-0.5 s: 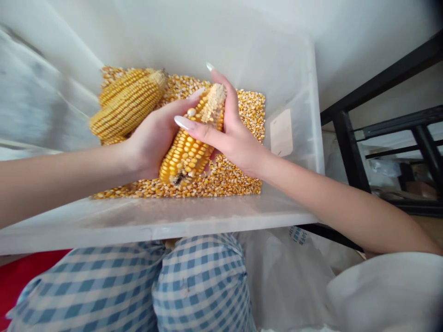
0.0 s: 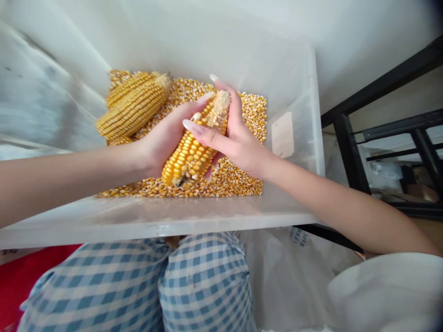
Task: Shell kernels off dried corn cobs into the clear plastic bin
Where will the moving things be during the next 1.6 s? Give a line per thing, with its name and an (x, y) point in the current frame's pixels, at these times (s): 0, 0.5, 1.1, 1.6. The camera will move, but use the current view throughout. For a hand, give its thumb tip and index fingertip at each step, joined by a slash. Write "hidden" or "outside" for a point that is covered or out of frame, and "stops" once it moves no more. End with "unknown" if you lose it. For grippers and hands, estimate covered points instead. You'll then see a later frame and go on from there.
left hand: (211, 102)/(230, 125) (210, 101)/(229, 126) (209, 96)/(221, 136) (206, 98)/(231, 122)
right hand: (192, 128)/(202, 83) (188, 129)/(205, 77) (191, 143)/(208, 65) (184, 140)/(193, 71)

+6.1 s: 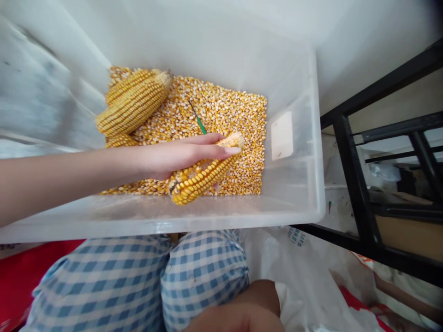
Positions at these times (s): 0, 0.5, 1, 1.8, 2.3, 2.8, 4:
partly shelled yellow corn cob: (206, 172) (205, 169) (177, 167) (176, 87) (175, 100) (176, 101) (187, 138)
left hand: (228, 153)/(229, 140) (222, 149)/(230, 132) (205, 127)/(223, 147) unknown

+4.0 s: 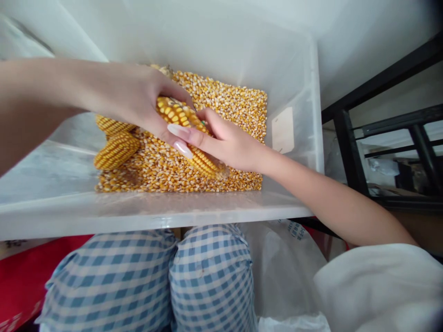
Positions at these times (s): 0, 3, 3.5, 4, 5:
partly shelled yellow corn cob: (190, 135) (161, 103) (153, 99) (158, 59) (165, 54)
left hand: (170, 139)/(185, 107) (187, 55)/(200, 79) (163, 24)/(189, 70) outside/(193, 15) outside

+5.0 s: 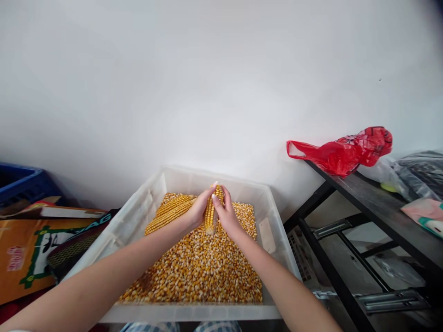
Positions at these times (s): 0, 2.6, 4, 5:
partly shelled yellow corn cob: (213, 208) (204, 202) (205, 208) (211, 214)
right hand: (216, 197)/(222, 184) (202, 212)/(205, 199) (212, 204)/(206, 208) (217, 202)/(211, 202)

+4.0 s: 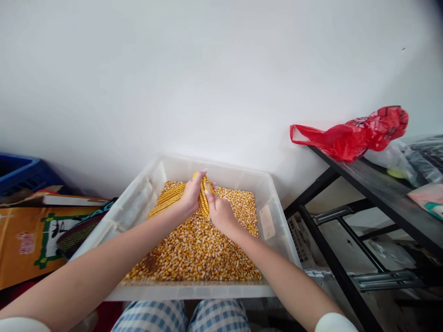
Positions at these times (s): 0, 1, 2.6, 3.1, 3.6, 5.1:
partly shelled yellow corn cob: (204, 196) (210, 201) (212, 197) (214, 202) (211, 205) (208, 187)
right hand: (211, 191)/(206, 196) (215, 189)/(209, 189) (217, 183)/(213, 180) (224, 180)/(211, 179) (221, 181)/(210, 183) (207, 190)/(215, 174)

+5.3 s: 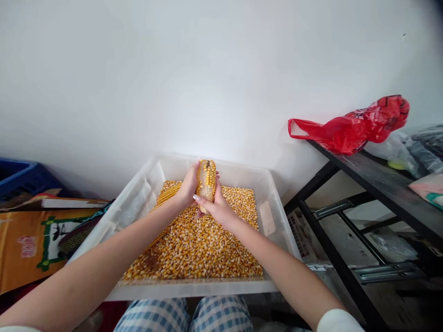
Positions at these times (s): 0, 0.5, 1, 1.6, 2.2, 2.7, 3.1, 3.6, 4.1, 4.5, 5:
partly shelled yellow corn cob: (206, 184) (210, 181) (210, 182) (213, 180) (215, 178) (213, 177) (214, 176) (212, 178) (213, 175) stops
left hand: (201, 161)/(216, 171) (205, 163)/(212, 168) (204, 163)/(213, 168) (209, 166)/(214, 162) (217, 172)/(218, 161) (217, 173)/(216, 163) (216, 173)/(217, 164) (219, 176)/(219, 168) (216, 171)/(220, 169) (219, 177)/(222, 168) (219, 174)/(221, 169)
right hand: (196, 198)/(214, 174) (198, 200)/(213, 176) (200, 198)/(213, 175) (200, 197)/(215, 175) (204, 195)/(218, 172) (204, 196)/(218, 171) (207, 196)/(219, 169) (208, 197)/(216, 172) (210, 196)/(221, 167) stops

